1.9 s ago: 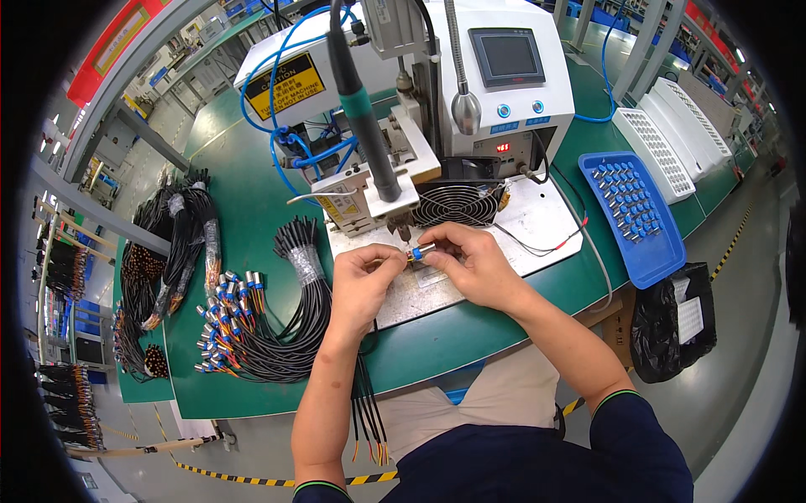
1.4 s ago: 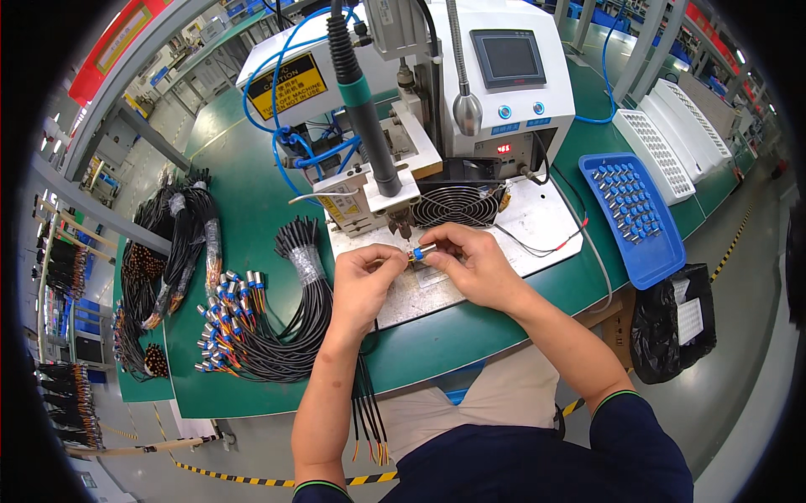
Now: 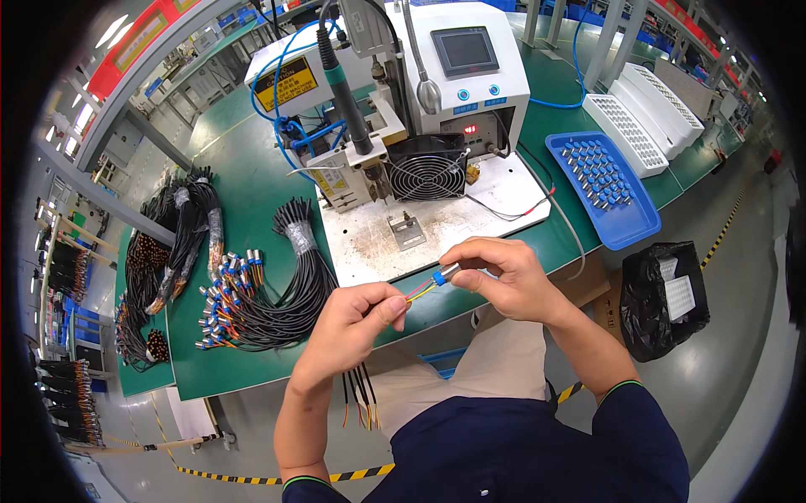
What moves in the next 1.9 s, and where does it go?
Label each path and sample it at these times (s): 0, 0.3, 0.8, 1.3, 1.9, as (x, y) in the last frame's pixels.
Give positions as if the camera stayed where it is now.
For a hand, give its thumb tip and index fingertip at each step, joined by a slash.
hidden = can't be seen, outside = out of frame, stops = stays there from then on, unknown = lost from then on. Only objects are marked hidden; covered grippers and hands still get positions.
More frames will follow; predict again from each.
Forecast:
black cable with colored wire ends: (373, 318) (361, 321) (195, 315) hidden hidden
black cable with colored wire ends: hidden hidden hidden (345, 328) (328, 347)
left hand: (400, 301)/(400, 319) (391, 300)/(392, 319) (198, 280)/(198, 298) (355, 329)/(341, 332) (324, 352)/(329, 333)
right hand: (450, 282)/(440, 263) (437, 288)/(426, 267) (419, 493)/(375, 475) outside (579, 231)/(587, 208)

